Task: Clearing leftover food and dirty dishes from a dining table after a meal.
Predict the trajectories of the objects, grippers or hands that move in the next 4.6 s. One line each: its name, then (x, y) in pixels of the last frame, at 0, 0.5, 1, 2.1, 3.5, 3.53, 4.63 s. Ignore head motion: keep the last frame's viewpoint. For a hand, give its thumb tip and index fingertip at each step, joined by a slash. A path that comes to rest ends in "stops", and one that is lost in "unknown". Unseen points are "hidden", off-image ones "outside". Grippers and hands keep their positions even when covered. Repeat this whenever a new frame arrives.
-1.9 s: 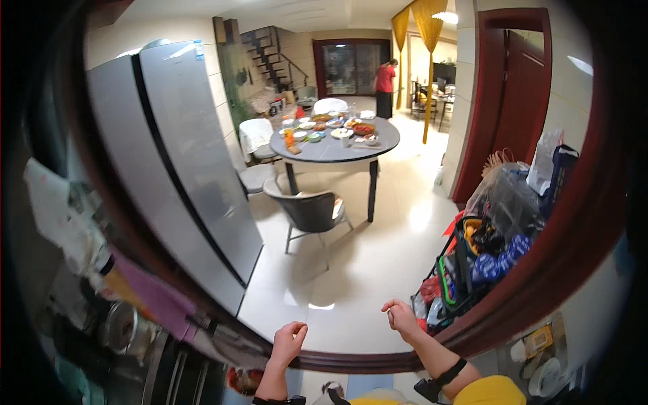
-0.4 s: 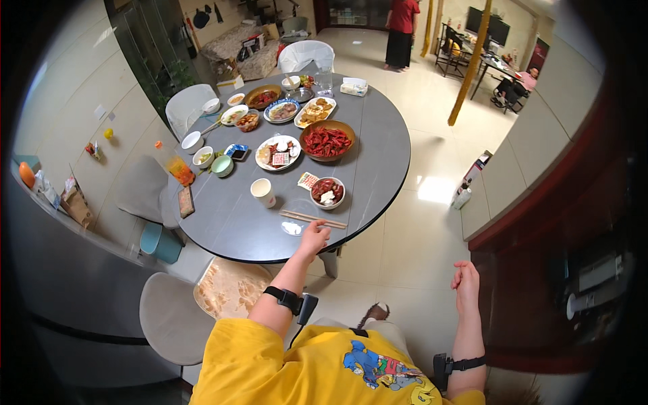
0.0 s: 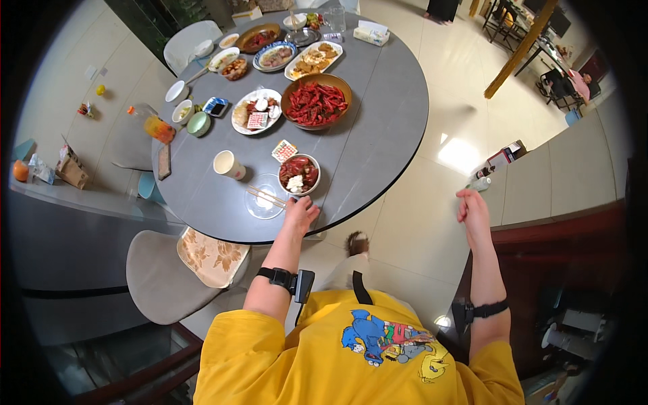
small white bowl of crayfish shells: (299, 174) (294, 183) (327, 166) (370, 17) (371, 50) (370, 49) (339, 40)
clear glass mug: (333, 20) (333, 20) (333, 20) (333, 20) (351, 37) stops
pair of wooden chopsticks: hidden (292, 22) (292, 22) (292, 22) (292, 22) (292, 22) (277, 31)
left hand: (307, 195)/(296, 193) (302, 202)/(294, 196) (333, 188)/(319, 182) (368, 25)/(362, 27) (381, 54)/(376, 62) (380, 53)/(375, 61) (350, 40)/(347, 51)
right hand: (467, 193)/(458, 194) (444, 117)/(436, 119) (434, 68)/(429, 70) (381, 8)/(377, 10) (351, 35)/(340, 39) (352, 37)/(340, 40) (281, 29)/(278, 31)

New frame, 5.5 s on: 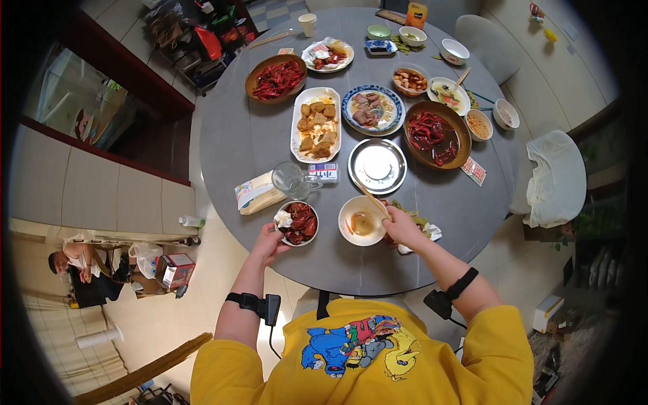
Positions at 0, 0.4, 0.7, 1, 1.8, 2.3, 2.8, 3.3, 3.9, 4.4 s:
small white bowl of crayfish shells: (297, 223) (286, 221) (288, 221) (288, 221) (299, 222) (327, 224) (319, 224) stops
pair of wooden chopsticks: (373, 198) (333, 201) (338, 205) (345, 214) (356, 211) (347, 207) (388, 207) (429, 191) (454, 182) (454, 182)
white bowl with sauce residue: (362, 221) (326, 225) (325, 225) (324, 227) (324, 227) (327, 232) hidden hidden hidden hidden
pile of edamame pods and shells: (413, 220) (413, 220) (413, 220) (413, 220) (413, 220) (413, 220) (413, 220) (413, 220) (404, 223) (396, 223)
crumpled white tissue: (430, 234) (430, 234) (430, 234) (430, 234) (430, 234) (430, 234) (430, 234) (430, 234) (416, 242) (404, 246)
left hand: (284, 232)/(279, 220) (267, 232)/(265, 223) (262, 234)/(260, 225) (261, 232)/(257, 222) (282, 224)/(292, 208) (311, 223)/(322, 207) (300, 218)/(293, 197) (376, 219)/(369, 204) (394, 254)/(372, 199) (396, 253)/(380, 202)
right hand: (385, 217)/(382, 210) (350, 222)/(351, 214) (350, 223)/(352, 214) (358, 228)/(364, 219) (368, 228)/(370, 222) (357, 229)/(355, 216) (396, 222)/(397, 213) (444, 201)/(443, 193) (426, 248)/(424, 202) (410, 240)/(398, 202)

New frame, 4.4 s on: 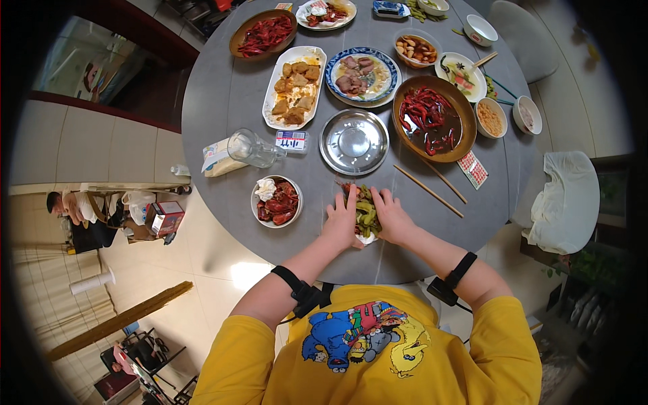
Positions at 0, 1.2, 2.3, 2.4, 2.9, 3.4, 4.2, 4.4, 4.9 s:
pair of wooden chopsticks: (433, 185) (433, 185) (433, 185) (433, 185) (433, 185) (433, 185) (433, 185) (433, 185) (425, 173)
pile of edamame pods and shells: (363, 212) (359, 194) (355, 143) (355, 143) (345, 138) stops
crumpled white tissue: (367, 239) hidden (359, 160) (360, 160) (372, 156) (367, 161) stops
left hand: (360, 243)/(352, 183) (358, 210)/(348, 169) (350, 163)/(339, 120) (349, 161)/(337, 122) (346, 146)/(342, 142) (395, 173)/(384, 176) (375, 193)/(370, 195) (371, 198)/(366, 200) (360, 209)/(356, 210)
right hand: (380, 231)/(375, 186) (366, 204)/(361, 178) (376, 156)/(371, 129) (377, 157)/(372, 133) (384, 164)/(388, 165) (464, 188)/(463, 195) (473, 166)/(474, 157) (469, 177)/(473, 168) (437, 192)/(442, 181)

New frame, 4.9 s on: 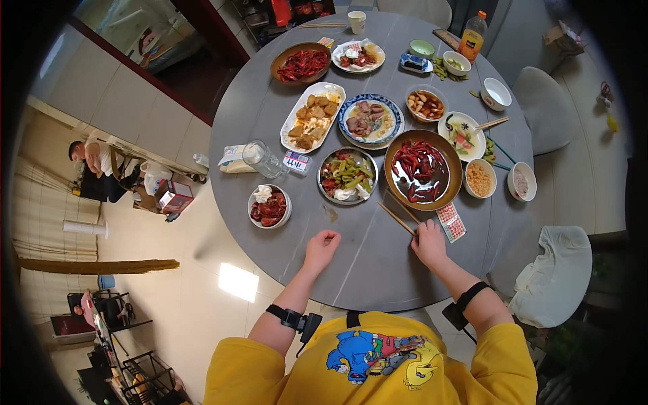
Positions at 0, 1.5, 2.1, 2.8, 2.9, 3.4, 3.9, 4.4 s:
crumpled white tissue: (348, 193) (346, 205) (311, 199) (340, 211) (334, 224) (322, 227) (305, 224) (332, 257)
left hand: (339, 233)/(336, 234) (319, 222)/(320, 218) (312, 228)/(313, 224) (314, 233)/(316, 229) (311, 233)/(313, 230) (301, 240)/(304, 237) (297, 243)/(300, 239) (306, 246)/(309, 243)
right hand: (414, 237)/(421, 228) (352, 210)/(353, 203) (327, 206)/(322, 201) (354, 219)/(347, 215) (351, 228)/(343, 225) (341, 226)/(329, 227) (318, 221)/(308, 219) (345, 262)/(336, 257)

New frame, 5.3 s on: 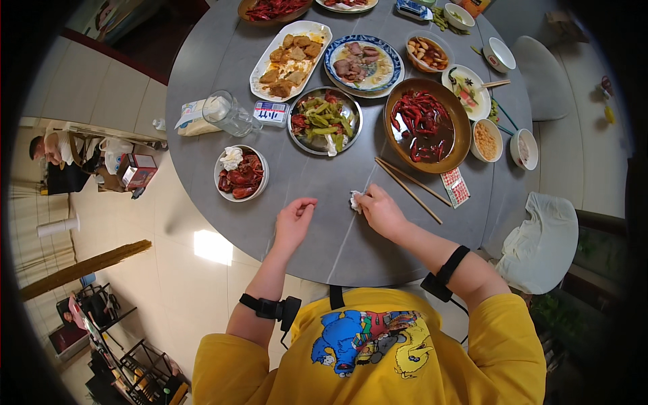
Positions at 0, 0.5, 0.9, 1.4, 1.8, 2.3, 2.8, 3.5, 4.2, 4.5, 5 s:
pair of wooden chopsticks: (411, 186) (411, 186) (411, 186) (411, 186) (411, 186) (411, 186) (411, 186) (411, 186) (411, 191) (510, 163) (499, 124)
crumpled white tissue: (356, 201) (320, 225) (318, 251) (321, 253) (376, 218) (397, 226) stops
white bowl of porridge: (524, 149) (524, 149) (524, 149) (524, 149) (524, 149) (524, 149) (507, 150) (449, 214) (370, 202) stops
pair of teal chopsticks: (505, 120) (505, 120) (505, 120) (505, 120) (505, 120) (505, 120) (505, 120) (505, 120) (505, 120) (505, 120) (491, 119)
left hand: (311, 204)/(314, 199) (294, 214)/(296, 208) (287, 221)/(290, 216) (290, 220)/(292, 214) (336, 214)/(337, 205) (400, 200)/(399, 186) (489, 184)/(484, 174) (418, 225)/(408, 201) (351, 215)/(341, 201) (329, 213)/(296, 213) (460, 157)/(450, 145)
right hand: (366, 200)/(361, 194) (332, 225)/(327, 218) (327, 249)/(322, 246) (332, 250)/(327, 248) (386, 222)/(375, 215) (496, 176)/(496, 169) (522, 153)/(519, 152) (464, 194)/(451, 185) (434, 199)/(433, 188) (506, 166)/(506, 160) (510, 139)/(509, 133)

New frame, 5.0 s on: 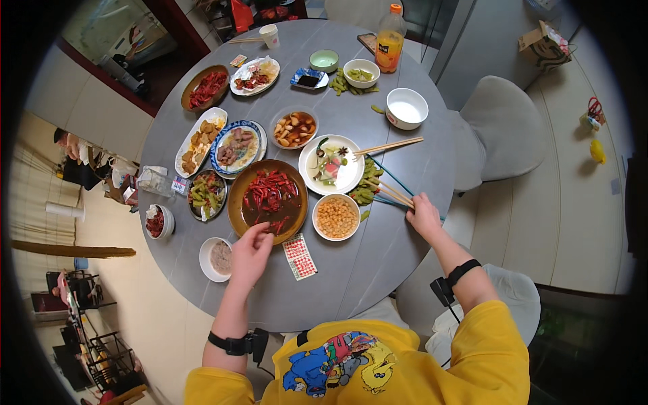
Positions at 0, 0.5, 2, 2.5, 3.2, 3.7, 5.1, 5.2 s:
pair of wooden chopsticks: (393, 193) (382, 173) (402, 140) (364, 132) (351, 134) (369, 128) (278, 234) (271, 233)
pair of teal chopsticks: (390, 187) (382, 172) (403, 142) (369, 139) (357, 138) (376, 135) (285, 226) (278, 224)
pair of wooden chopsticks: (388, 146) (388, 146) (400, 137) (361, 129) (347, 132) (365, 126) (280, 228) (273, 226)
large white bowl of broth: (331, 164) (331, 164) (331, 164) (331, 164) (336, 165) (352, 166) (193, 266) (189, 270)
left hand: (268, 234)/(265, 223) (341, 221)/(339, 211) (352, 207)/(352, 200) (302, 229)/(299, 231) (302, 229)/(301, 227) (314, 197)/(310, 191) (161, 274)/(170, 264) (157, 280)/(166, 270)
right hand: (413, 209)/(414, 202) (398, 185)/(404, 179) (396, 148)/(395, 150) (368, 147)/(371, 148) (360, 148)/(360, 146) (379, 146)/(379, 147) (281, 248)/(286, 250) (273, 249)/(280, 252)

